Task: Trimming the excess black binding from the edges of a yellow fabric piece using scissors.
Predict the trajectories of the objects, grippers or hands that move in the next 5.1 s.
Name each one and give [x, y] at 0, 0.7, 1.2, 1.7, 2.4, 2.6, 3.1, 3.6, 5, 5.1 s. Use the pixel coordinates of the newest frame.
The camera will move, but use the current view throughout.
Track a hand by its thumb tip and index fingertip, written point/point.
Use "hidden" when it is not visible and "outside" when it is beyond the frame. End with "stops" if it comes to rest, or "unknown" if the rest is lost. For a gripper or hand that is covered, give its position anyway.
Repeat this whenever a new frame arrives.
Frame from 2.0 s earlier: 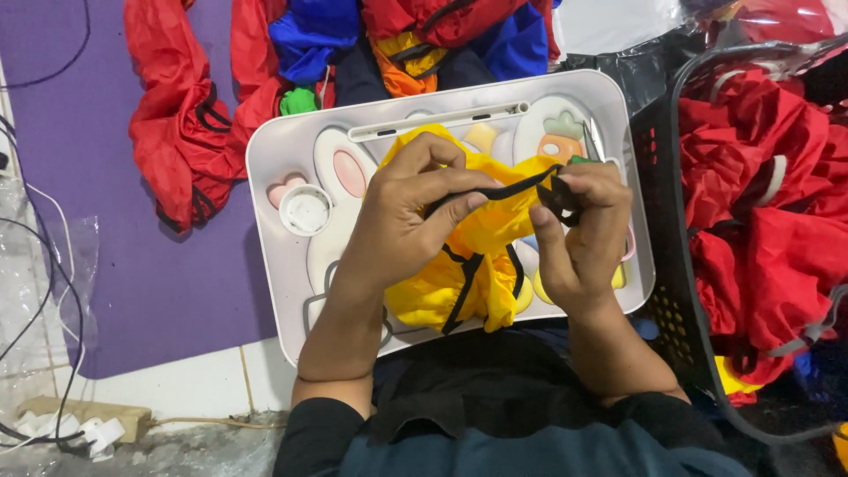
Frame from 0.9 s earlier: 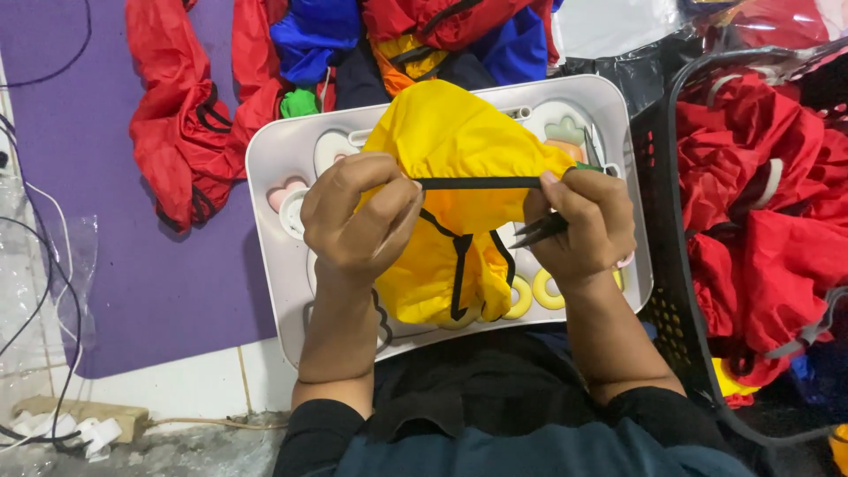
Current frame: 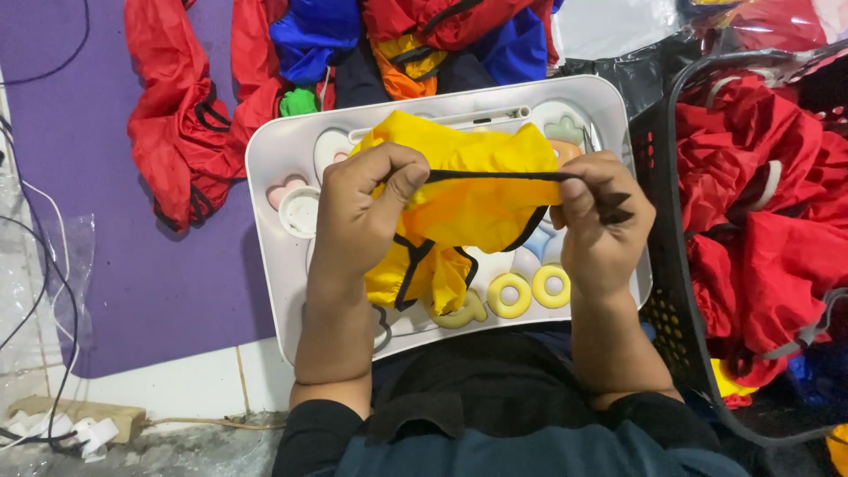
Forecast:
yellow fabric piece with black binding: [457, 212] [449, 225] [461, 233] [460, 234] [476, 218] [481, 202] [468, 189] [468, 207] [460, 227] [460, 227]
black thread snips: [612, 208] [602, 174] [516, 202] [519, 203] [552, 233] [556, 249] [603, 249] [677, 174] [522, 188] [521, 188]
left hand: [422, 158]/[430, 182] [436, 201]/[445, 197] [468, 200]/[488, 197] [463, 184]/[492, 181] [482, 203]/[492, 192] [440, 183]/[441, 198] [397, 171]/[413, 197] [426, 171]/[435, 169] [459, 166]/[453, 148] [461, 168]/[455, 150]
right hand: [574, 178]/[564, 174] [564, 172]/[585, 143] [505, 209]/[524, 182] [512, 212]/[527, 192] [519, 193]/[533, 189] [538, 199]/[556, 197] [571, 201]/[588, 197] [623, 166]/[618, 188] [508, 194]/[525, 160] [505, 194]/[523, 159]

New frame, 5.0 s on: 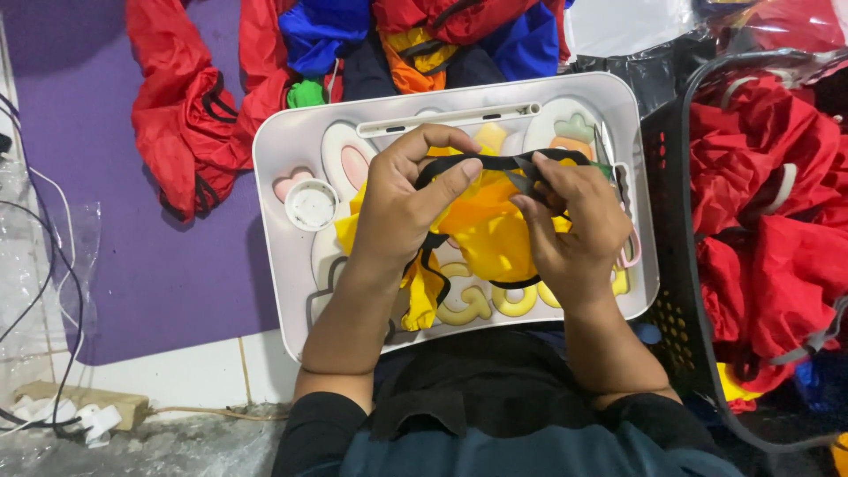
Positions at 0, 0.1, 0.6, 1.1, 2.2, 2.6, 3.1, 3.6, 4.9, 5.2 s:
yellow fabric piece with black binding: [470, 223] [471, 223] [475, 226] [483, 233] [491, 201] [492, 215] [477, 205] [485, 205] [481, 216] [486, 219]
black thread snips: [534, 184] [533, 184] [534, 186] [590, 196] [664, 156] [642, 139] [556, 182] [530, 191] [560, 155] [522, 195]
left hand: [472, 160]/[466, 142] [473, 162]/[468, 144] [481, 172]/[481, 148] [503, 204]/[504, 168] [477, 184]/[478, 180] [475, 209]/[499, 191] [471, 186]/[484, 169] [481, 189]/[493, 163] [481, 178]/[489, 171] [484, 179]/[492, 172]
right hand: [520, 190]/[539, 156] [516, 190]/[536, 155] [524, 187]/[536, 165] [553, 180]/[542, 181] [600, 152]/[611, 151] [580, 140]/[587, 142] [544, 200]/[560, 166] [528, 206]/[536, 180] [563, 178]/[554, 143] [522, 209]/[534, 174]

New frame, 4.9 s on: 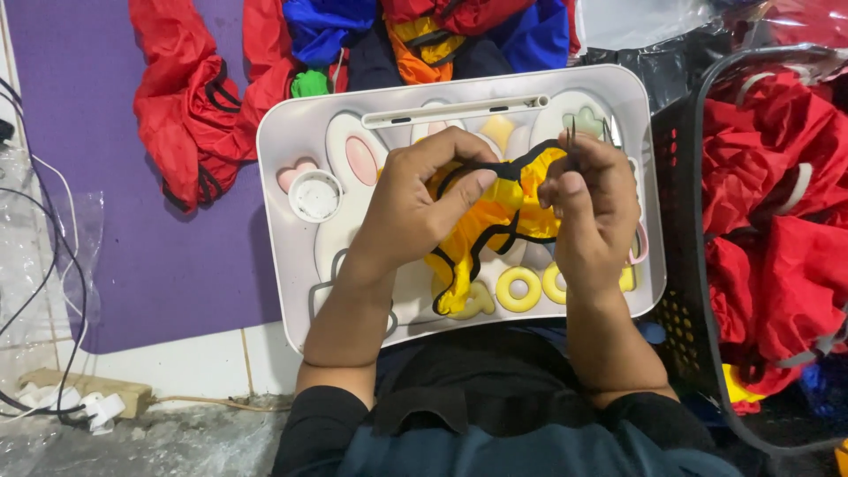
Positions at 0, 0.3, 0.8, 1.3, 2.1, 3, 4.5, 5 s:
yellow fabric piece with black binding: [488, 215] [493, 218] [490, 214] [489, 214] [491, 208] [492, 206] [501, 193] [497, 196]
black thread snips: [570, 152] [530, 193] [555, 182] [528, 198] [526, 190] [528, 193] [538, 199] [553, 193]
left hand: [488, 175]/[497, 168] [491, 176]/[500, 169] [495, 180]/[495, 167] [496, 180]/[485, 161] [494, 184]/[494, 165] [492, 184]/[497, 171] [506, 184]/[508, 193] [502, 182]/[499, 181]
right hand: [572, 176]/[564, 139] [529, 207]/[542, 171] [559, 202]/[557, 170] [530, 208]/[525, 176] [530, 205]/[533, 172] [532, 206]/[534, 176] [542, 209]/[542, 189] [561, 211]/[555, 188]

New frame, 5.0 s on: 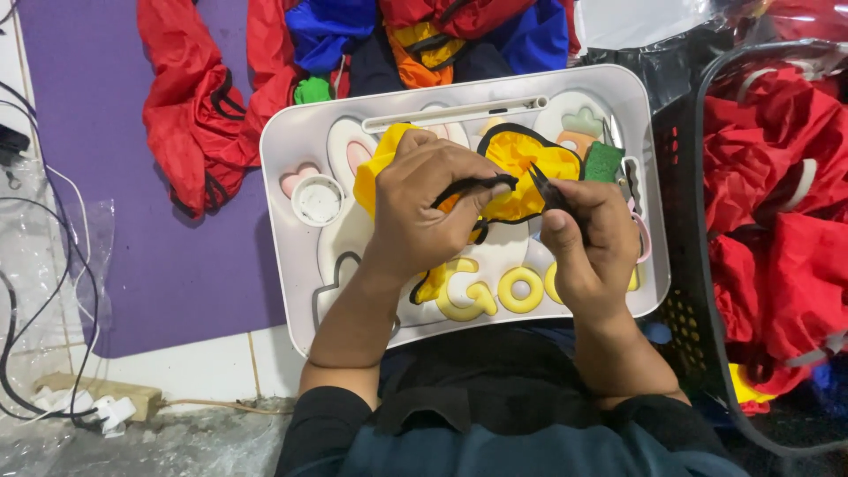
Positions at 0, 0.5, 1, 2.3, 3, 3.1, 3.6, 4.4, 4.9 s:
yellow fabric piece with black binding: [493, 196] [492, 200] [493, 200] [490, 203] [489, 213] [488, 213] [493, 217] [478, 208] [477, 215]
black thread snips: [550, 192] [544, 191] [541, 188] [564, 172] [588, 169] [589, 168] [601, 166] [627, 165] [622, 155]
left hand: [498, 182]/[494, 181] [501, 184]/[499, 176] [502, 185]/[502, 179] [508, 187]/[509, 170] [481, 166]/[491, 179] [479, 163]/[489, 181] [482, 170]/[490, 181] [444, 173]/[456, 195] [437, 178]/[458, 190]
right hand: [557, 210]/[552, 187] [553, 208]/[549, 184] [552, 211]/[548, 185] [566, 194]/[564, 164] [567, 183]/[551, 179] [569, 185]/[552, 181] [577, 182]/[557, 184] [593, 181]/[577, 175] [590, 161]/[576, 164]

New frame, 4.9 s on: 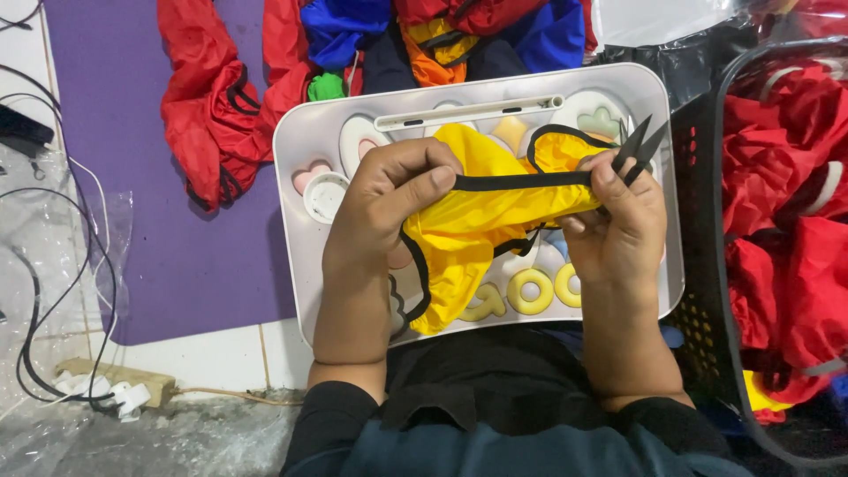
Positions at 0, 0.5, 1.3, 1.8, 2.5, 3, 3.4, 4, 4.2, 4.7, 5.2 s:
yellow fabric piece with black binding: [484, 212] [493, 205] [498, 175] [491, 183] [499, 166] [496, 170] [485, 207] [460, 215] [461, 227] [473, 248] [488, 257]
black thread snips: [633, 154] [614, 172] [639, 153] [655, 157] [561, 238] [572, 235] [490, 283] [611, 281] [563, 292] [599, 297] [612, 314]
left hand: [444, 174]/[465, 187] [472, 170]/[496, 162] [454, 162]/[456, 161] [414, 153]/[428, 166] [427, 149]/[430, 175] [433, 143]/[438, 170] [444, 157]/[437, 175] [488, 252]/[507, 255] [509, 271]/[517, 284] [436, 295]/[435, 313] [449, 297]/[451, 318]
right hand: [600, 160]/[586, 162] [587, 157]/[593, 147] [598, 160]/[581, 156] [617, 165]/[599, 166] [588, 185]/[577, 199] [546, 200]/[561, 193] [447, 266]/[448, 266] [559, 276]/[565, 251] [541, 250]/[552, 250] [586, 260]/[596, 257] [597, 273]/[604, 270]

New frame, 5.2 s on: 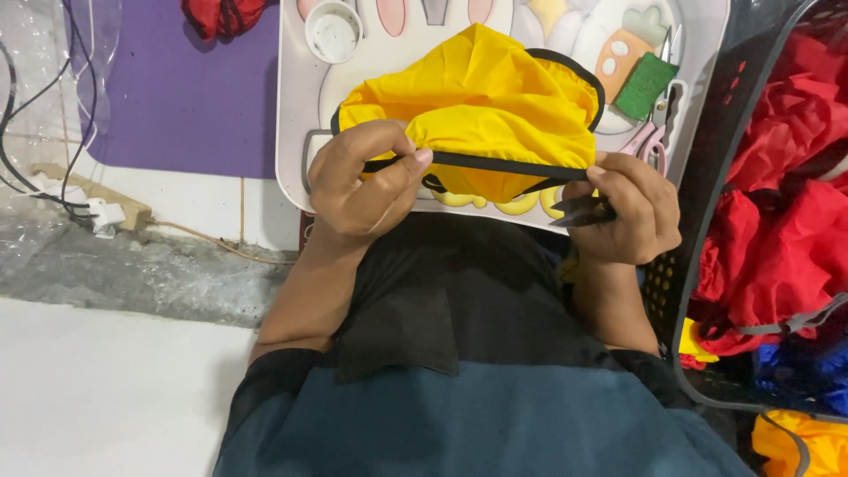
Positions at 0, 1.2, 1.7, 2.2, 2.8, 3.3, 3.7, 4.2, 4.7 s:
yellow fabric piece with black binding: [477, 117] [502, 139] [495, 131] [495, 131] [496, 133] [499, 132] [490, 125] [484, 128] [502, 147]
black thread snips: [583, 212] [637, 99] [610, 169] [580, 146] [618, 125] [580, 136] [526, 184] [544, 203] [582, 129]
left hand: [426, 146]/[422, 165] [413, 155]/[442, 149] [456, 172]/[465, 129] [450, 163]/[454, 148] [431, 148]/[439, 135] [455, 140]/[455, 124] [452, 134]/[443, 140] [416, 121]/[413, 127] [467, 141]/[483, 138]
right hand: [583, 165]/[591, 168] [606, 109]/[601, 104] [555, 152]/[568, 141] [539, 141]/[538, 148] [577, 127]/[576, 132] [544, 132]/[542, 138] [503, 151]/[523, 148] [553, 140]/[551, 143] [530, 120]/[527, 124]

